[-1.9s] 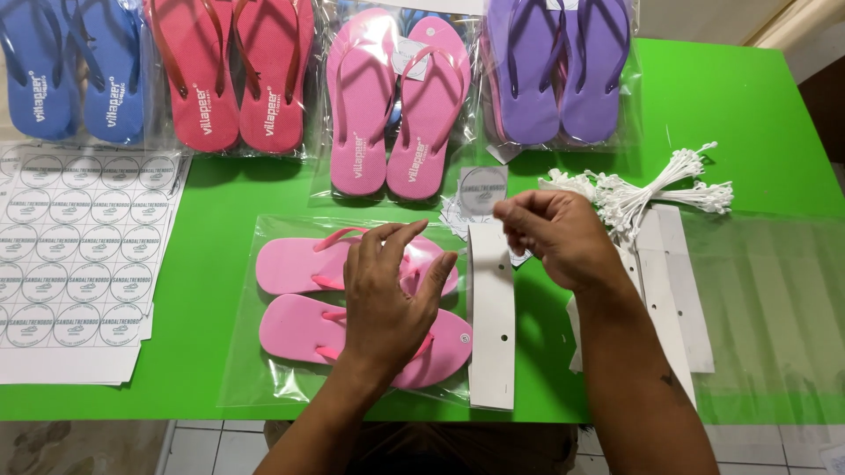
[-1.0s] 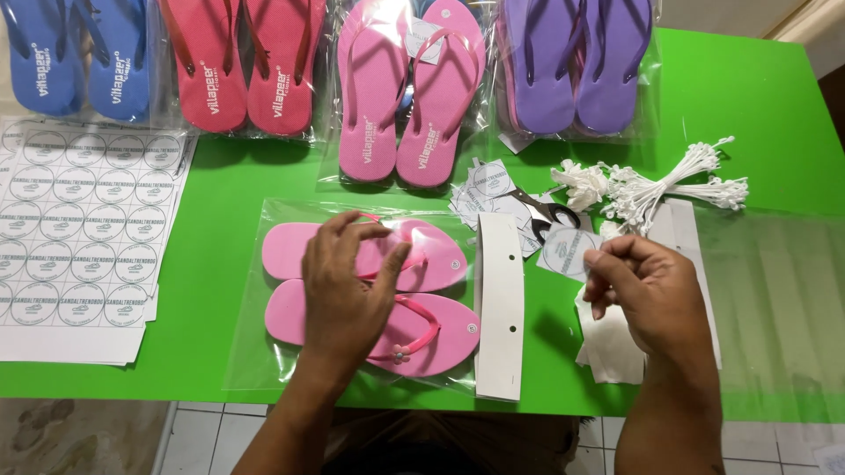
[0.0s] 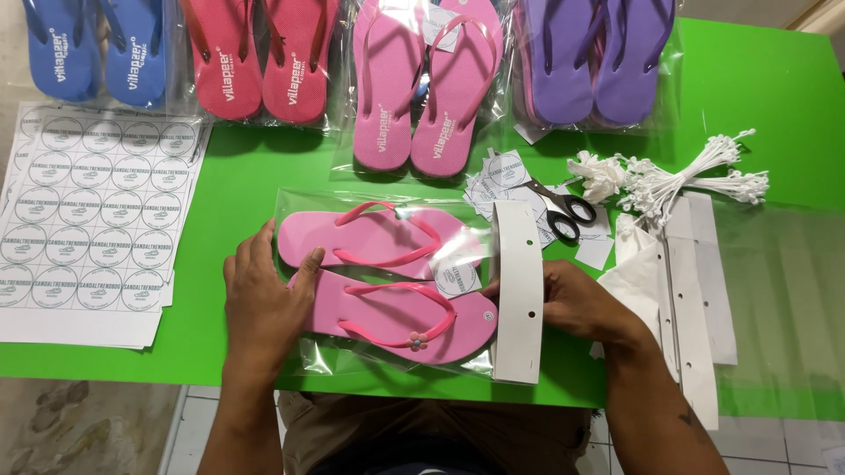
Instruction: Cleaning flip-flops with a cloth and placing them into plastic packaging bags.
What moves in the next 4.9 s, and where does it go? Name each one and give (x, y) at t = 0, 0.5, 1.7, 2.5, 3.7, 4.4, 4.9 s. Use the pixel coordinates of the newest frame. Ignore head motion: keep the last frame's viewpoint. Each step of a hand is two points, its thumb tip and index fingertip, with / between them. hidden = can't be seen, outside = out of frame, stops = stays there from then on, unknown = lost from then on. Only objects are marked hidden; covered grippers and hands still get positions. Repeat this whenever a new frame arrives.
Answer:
bagged pink flip-flops with flower charms: (393, 286) (388, 283) (415, 280) (462, 270) (437, 227) (458, 271) (454, 273)
square paper logo label: (456, 276) (433, 270) (440, 224) (455, 220) (417, 173) (452, 225) (450, 227)
left hand: (321, 248)/(272, 224) (331, 253)/(269, 221) (419, 143)/(414, 148) (421, 158)/(424, 163) (366, 124)/(375, 137) (414, 159)/(418, 178) (416, 159)/(419, 182)
right hand: (500, 317)/(489, 299) (519, 259)/(500, 257) (573, 170)/(551, 178) (538, 160)/(524, 175) (522, 200)/(518, 211) (551, 165)/(519, 181) (535, 166)/(527, 186)

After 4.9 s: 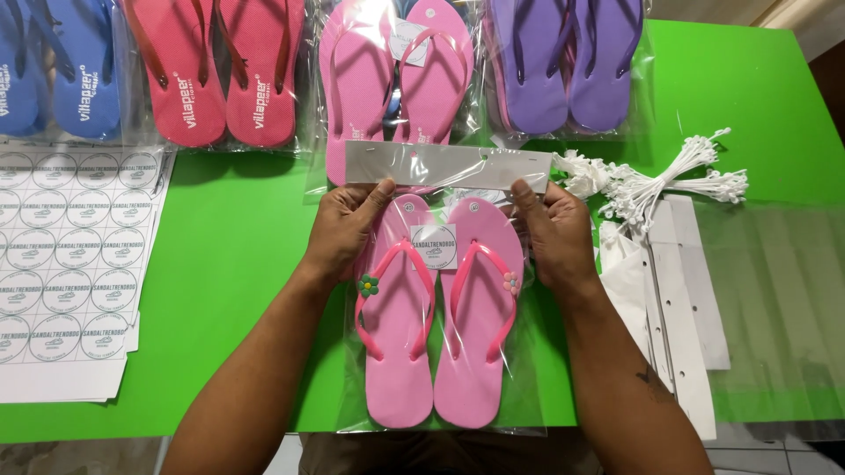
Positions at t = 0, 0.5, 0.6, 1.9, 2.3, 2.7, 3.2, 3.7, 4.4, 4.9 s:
bagged pink flip-flops with flower charms: (438, 298) (439, 294) (436, 297) (365, 198) (367, 182) (448, 139) outside outside (409, 6) outside
square paper logo label: (433, 247) (436, 244) (432, 246) (318, 157) (318, 155) (414, 95) outside outside outside outside
left hand: (393, 179)/(397, 203) (398, 183)/(405, 191) (396, 186)/(402, 183) (246, 146)/(246, 140) (242, 140)/(248, 136) (243, 150)/(275, 133) (352, 166)/(375, 180) (314, 152)/(353, 173) (320, 151)/(355, 173) (324, 148)/(358, 173)
right hand: (515, 180)/(508, 200) (517, 179)/(515, 189) (518, 183)/(511, 187) (437, 276)/(440, 266) (433, 256)/(443, 254) (530, 212)/(531, 203) (825, 136)/outside (685, 92)/(702, 84) (420, 92)/(427, 106) (692, 52)/(687, 68)

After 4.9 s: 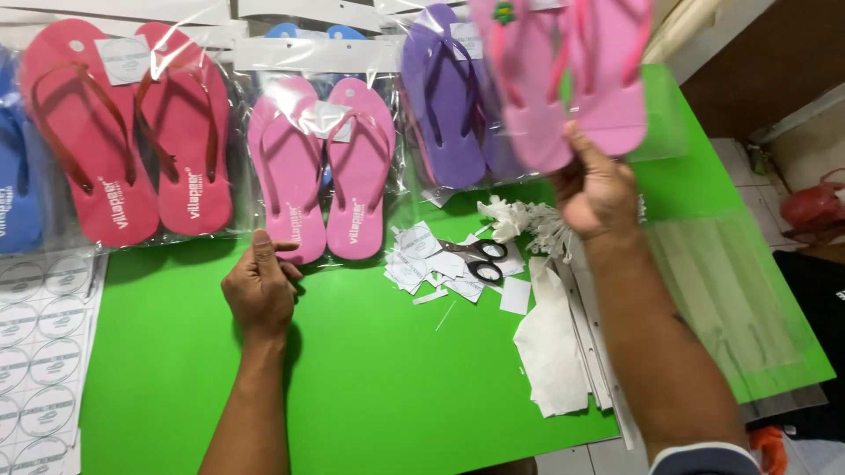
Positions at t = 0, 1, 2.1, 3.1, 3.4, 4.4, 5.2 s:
bagged pink flip-flops with flower charms: (570, 53) (649, 109) (629, 131) stops
bagged pink Villapeer flip-flops: (322, 161) (322, 161) (322, 161) (344, 184) (357, 223) (399, 278) (678, 93)
square paper logo label: (453, 75) (636, 84) (621, 99) (621, 99) (621, 99) (621, 99) hidden
left hand: (258, 232)/(296, 248) (251, 232)/(288, 247) (271, 241)/(229, 239) (342, 255)/(339, 247) (218, 228)/(297, 220) (310, 244)/(316, 245) (353, 251)/(348, 233)
right hand: (570, 117)/(570, 127) (666, 132)/(724, 112) (389, 209)/(407, 202) (366, 240)/(378, 246) (385, 289)/(395, 287) (454, 344)/(452, 322) (689, 128)/(678, 133)

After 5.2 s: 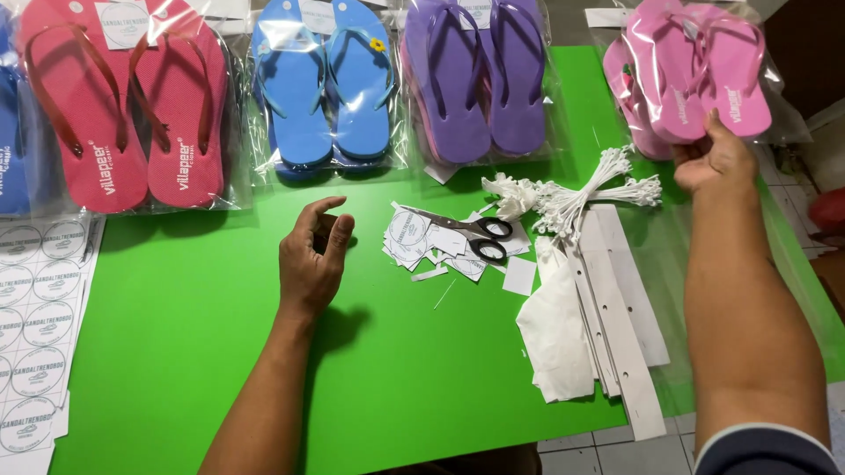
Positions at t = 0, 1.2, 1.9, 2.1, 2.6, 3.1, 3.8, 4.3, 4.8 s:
bagged pink Villapeer flip-flops: (700, 66) (600, 99) stops
bagged red flip-flops: (129, 95) (129, 95) (129, 95) (129, 95) (129, 95) (125, 57) (291, 162) (301, 204) (361, 309)
left hand: (348, 219)/(345, 204) (370, 235)/(368, 232) (370, 239)/(370, 232) (364, 234)/(365, 230) (107, 189)/(98, 227) (102, 115)/(112, 128) (309, 215)/(307, 222) (115, 179)/(199, 151) (291, 229)/(300, 211)
right hand: (711, 104)/(699, 111) (384, 279)/(382, 265) (370, 210)/(370, 206) (363, 213)/(365, 215) (357, 223)/(359, 225) (355, 228)/(362, 230) (324, 225)/(333, 228) (337, 297)/(348, 260) (478, 201)/(432, 215)

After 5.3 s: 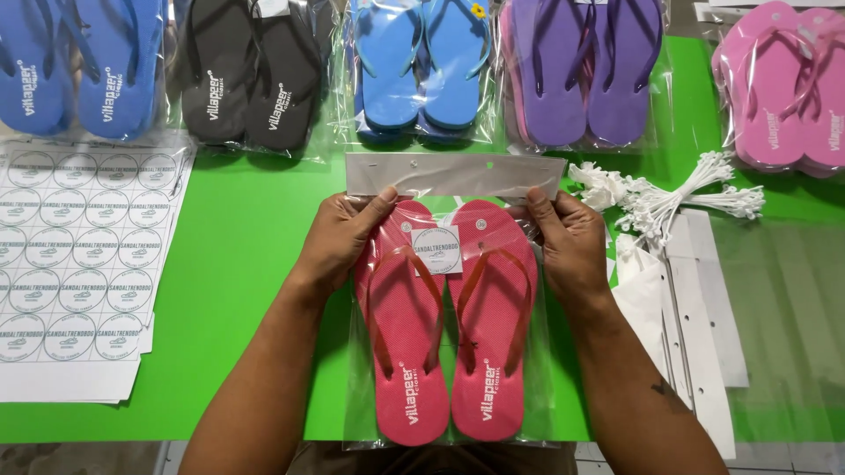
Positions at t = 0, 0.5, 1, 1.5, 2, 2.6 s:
bagged red flip-flops: (446, 310) (458, 319) (461, 321) (462, 320) (442, 269) (395, 188)
left hand: (402, 191)/(408, 209) (421, 209)/(424, 207) (417, 196)/(425, 218) (418, 190)/(422, 219) (365, 157)/(376, 187) (260, 150)/(289, 169)
right hand: (533, 190)/(520, 200) (492, 211)/(495, 213) (533, 188)/(524, 207) (534, 189)/(532, 201) (618, 173)/(504, 185) (488, 229)/(466, 221)

